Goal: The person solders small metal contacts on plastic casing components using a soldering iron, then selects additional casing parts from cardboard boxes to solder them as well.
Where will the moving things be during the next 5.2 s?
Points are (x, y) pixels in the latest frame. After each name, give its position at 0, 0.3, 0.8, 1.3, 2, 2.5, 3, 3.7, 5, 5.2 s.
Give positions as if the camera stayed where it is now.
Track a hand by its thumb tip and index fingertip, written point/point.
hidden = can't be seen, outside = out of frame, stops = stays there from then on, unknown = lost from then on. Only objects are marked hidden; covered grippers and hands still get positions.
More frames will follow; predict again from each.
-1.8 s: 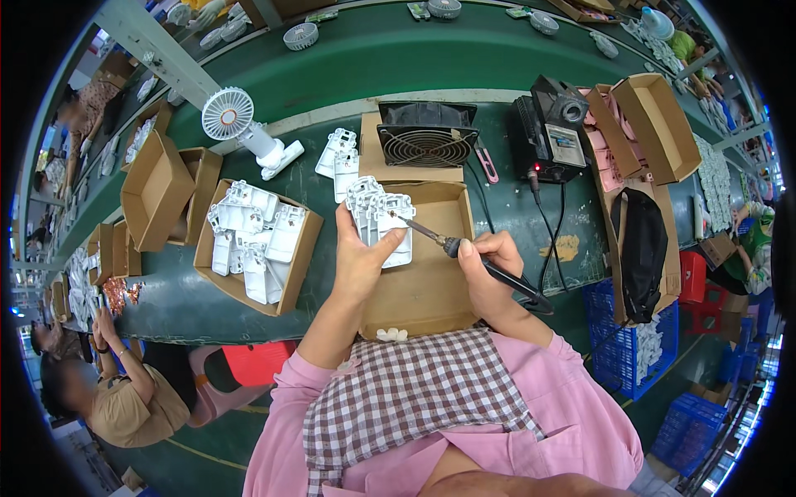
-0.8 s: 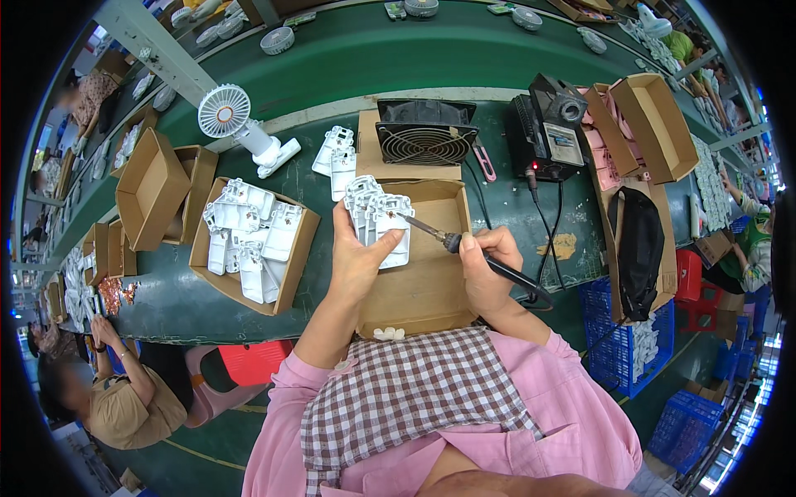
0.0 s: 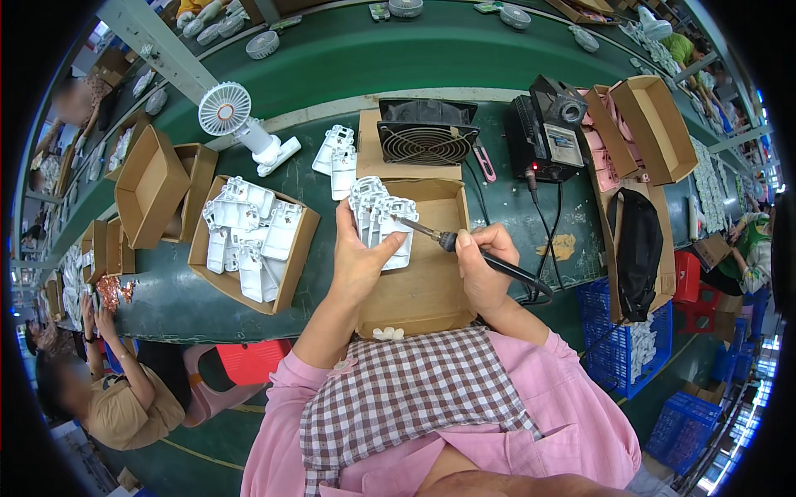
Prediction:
stack of white plastic casings: (382, 220) (374, 215) (366, 215) (376, 217) (378, 217) (383, 218) (383, 217) (378, 212) (385, 217) (384, 217)
left hand: (403, 234)/(368, 196) (398, 230)/(368, 195) (383, 224)/(364, 197) (385, 223)/(365, 198) (387, 223)/(363, 196) (393, 227)/(368, 196) stops

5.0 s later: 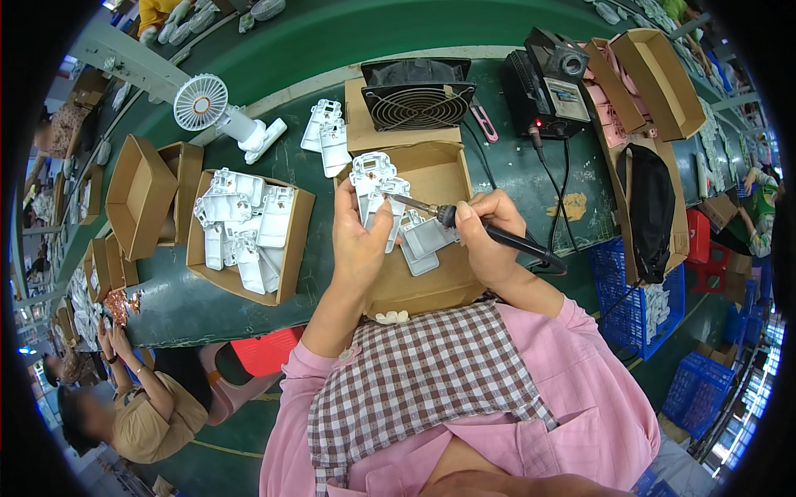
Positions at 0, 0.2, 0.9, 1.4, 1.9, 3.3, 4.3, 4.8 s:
left hand: (386, 203)/(368, 175) (388, 205)/(367, 175) (383, 196)/(382, 179) (382, 197)/(384, 186) (383, 199)/(373, 188) unknown

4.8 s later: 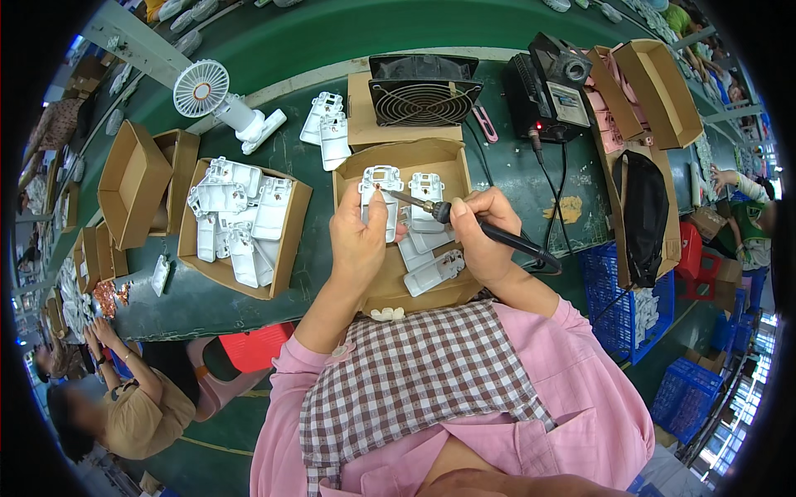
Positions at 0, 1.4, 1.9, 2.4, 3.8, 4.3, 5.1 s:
black soldering iron: hidden (490, 216) (480, 212) (475, 215) stops
stack of white plastic casings: (381, 199) (391, 222) (362, 232) stops
stack of white plastic casings: hidden (240, 252) (240, 252) (241, 259) (234, 229) (238, 243) (238, 244)
left hand: (378, 194)/(387, 189) (390, 216)/(376, 191) (217, 207)/(212, 187) (250, 266)/(234, 260) (241, 247)/(212, 229) (255, 248)/(203, 232) (224, 251)/(205, 248)

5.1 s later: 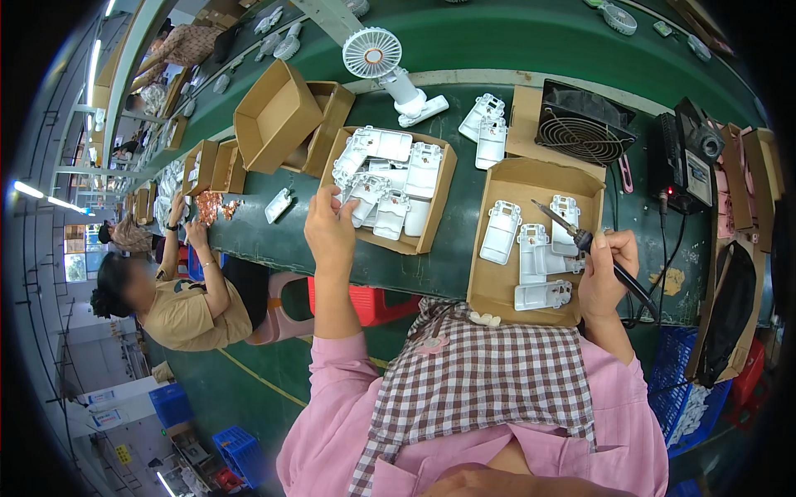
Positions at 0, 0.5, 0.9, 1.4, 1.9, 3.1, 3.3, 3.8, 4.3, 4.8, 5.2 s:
black soldering iron: (596, 253) (595, 253) (597, 253) (598, 254) (599, 254) (608, 256) (617, 262) (591, 258) stops
stack of white plastic casings: (377, 204) (381, 205) (387, 208) (361, 200) (343, 188) (435, 187) (507, 194) (517, 193) stops
left hand: (356, 205)/(338, 196) (370, 212)/(359, 195) (392, 229)/(378, 203) (365, 209)/(338, 200) (355, 187)/(343, 173) (442, 207)/(453, 161) (520, 220)/(506, 173) (531, 213)/(503, 173) stops
right hand: (597, 236)/(603, 249) (598, 235)/(603, 250) (599, 235)/(603, 249) (600, 234)/(605, 248) (600, 236)/(607, 249) (613, 240)/(616, 251) (627, 251)/(626, 253) (590, 248)/(598, 251) (591, 241)/(596, 249) stops

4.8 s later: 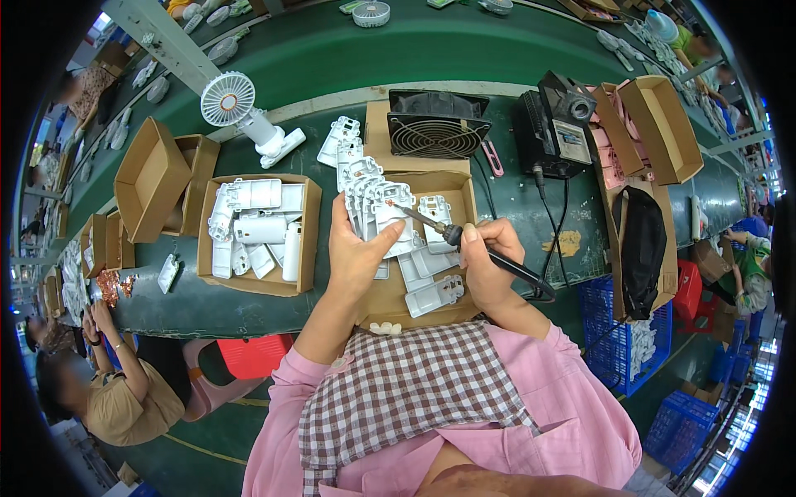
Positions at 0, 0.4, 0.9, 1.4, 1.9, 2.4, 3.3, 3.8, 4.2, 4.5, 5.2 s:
black soldering iron: (469, 244) (472, 246) (469, 245) (484, 249) (470, 250) (467, 249) (468, 247) (469, 247) (479, 246) (467, 245) (463, 243)
left hand: (400, 225)/(369, 191) (402, 227)/(369, 191) (404, 228)/(369, 192) (407, 230)/(374, 191) (385, 216)/(364, 191) (388, 216)/(364, 192) (392, 219)/(367, 192) (392, 220)/(367, 192) (402, 223)/(374, 190) (384, 219)/(365, 192) (386, 221)/(366, 191)
right hand: (465, 232)/(474, 239) (469, 232)/(476, 239) (466, 232)/(473, 238) (483, 238)/(492, 242) (467, 243)/(478, 246) (464, 236)/(474, 244) (466, 232)/(475, 244) (467, 230)/(475, 242) (484, 238)/(488, 243) (466, 232)/(475, 241) (460, 229)/(470, 240)

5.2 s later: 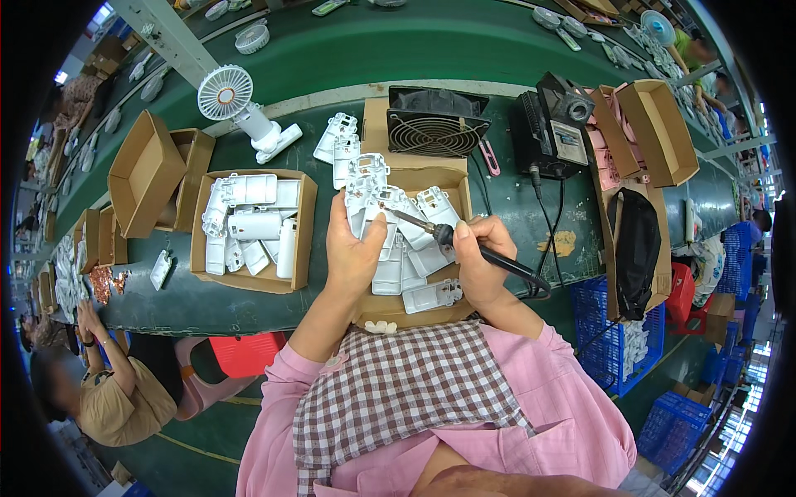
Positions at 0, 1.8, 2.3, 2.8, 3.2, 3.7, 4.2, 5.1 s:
stack of white plastic casings: (372, 203) (384, 199) (387, 200) (389, 200) (390, 201) (383, 201) (382, 208) (384, 210)

